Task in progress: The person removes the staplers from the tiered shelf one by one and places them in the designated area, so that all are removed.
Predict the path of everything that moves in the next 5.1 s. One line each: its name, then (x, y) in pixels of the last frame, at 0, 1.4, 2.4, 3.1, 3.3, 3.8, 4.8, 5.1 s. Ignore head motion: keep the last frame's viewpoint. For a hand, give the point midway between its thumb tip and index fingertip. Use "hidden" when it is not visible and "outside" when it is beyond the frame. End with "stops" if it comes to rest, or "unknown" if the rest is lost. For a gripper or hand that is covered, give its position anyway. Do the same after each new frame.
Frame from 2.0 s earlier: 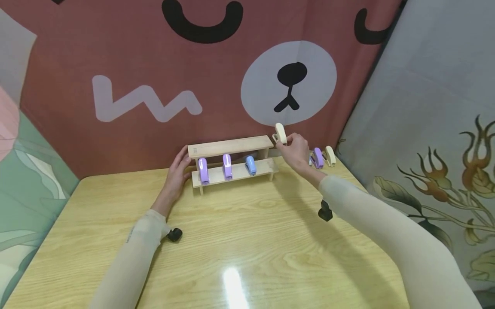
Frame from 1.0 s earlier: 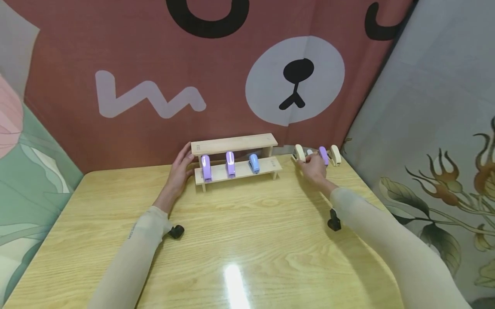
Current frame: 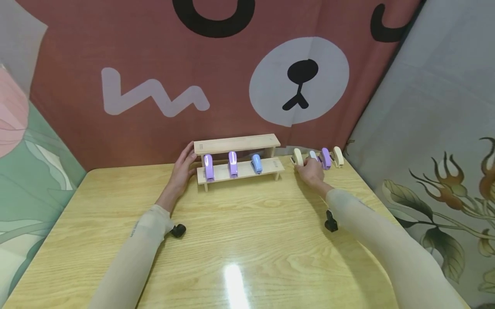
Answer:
right hand: (300, 168) (297, 166) (271, 173) (264, 172) (262, 171) (258, 171) (261, 171) (264, 171)

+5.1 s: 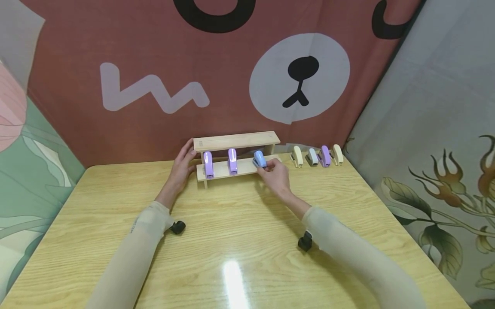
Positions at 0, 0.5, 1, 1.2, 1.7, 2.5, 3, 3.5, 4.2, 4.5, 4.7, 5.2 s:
blue stapler: (260, 160) (271, 159) (289, 160) (295, 162) (310, 165) (338, 171) stops
right hand: (263, 168) (273, 167) (292, 169) (298, 169) (314, 173) (342, 179) (344, 179) (343, 180) (330, 167) (313, 167) (301, 166) (278, 163)

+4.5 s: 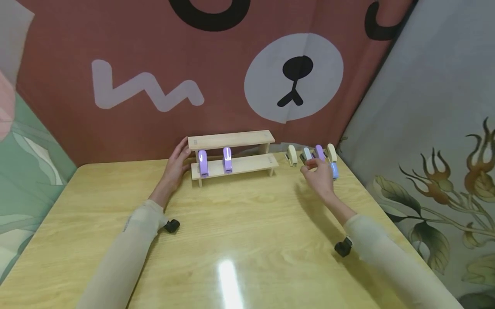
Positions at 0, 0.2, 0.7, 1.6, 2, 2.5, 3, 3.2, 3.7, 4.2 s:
right hand: (307, 165) (296, 165) (273, 162) (239, 164) (231, 166) (229, 168) (230, 168) stops

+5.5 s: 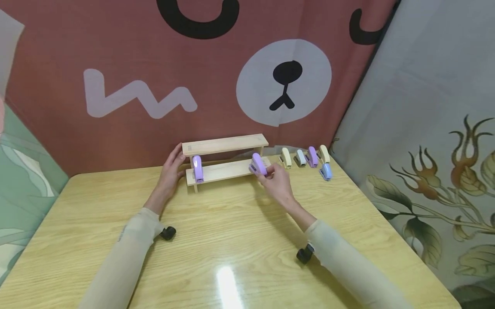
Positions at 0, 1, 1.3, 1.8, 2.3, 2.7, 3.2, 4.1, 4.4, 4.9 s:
purple stapler: (259, 165) (310, 169) stops
right hand: (263, 175) (315, 179) (318, 178) (318, 179) (316, 179) (317, 179) (323, 179) (293, 176) (277, 177) (246, 180)

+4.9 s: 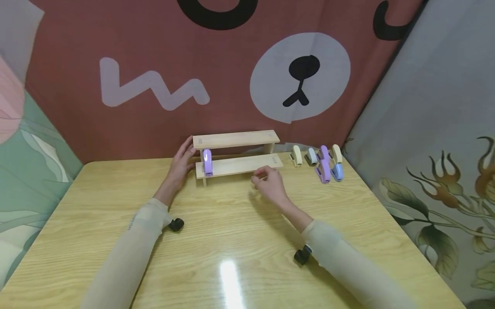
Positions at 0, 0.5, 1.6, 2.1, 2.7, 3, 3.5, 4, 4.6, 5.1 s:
purple stapler: (208, 162) (208, 162) (208, 162) (208, 163) (210, 164) (216, 164) (234, 163) (272, 161) (309, 166) (311, 169)
right hand: (255, 177) (224, 175) (208, 171) (210, 173) (213, 175) (218, 175) (238, 173) (276, 172) (311, 175) (312, 179)

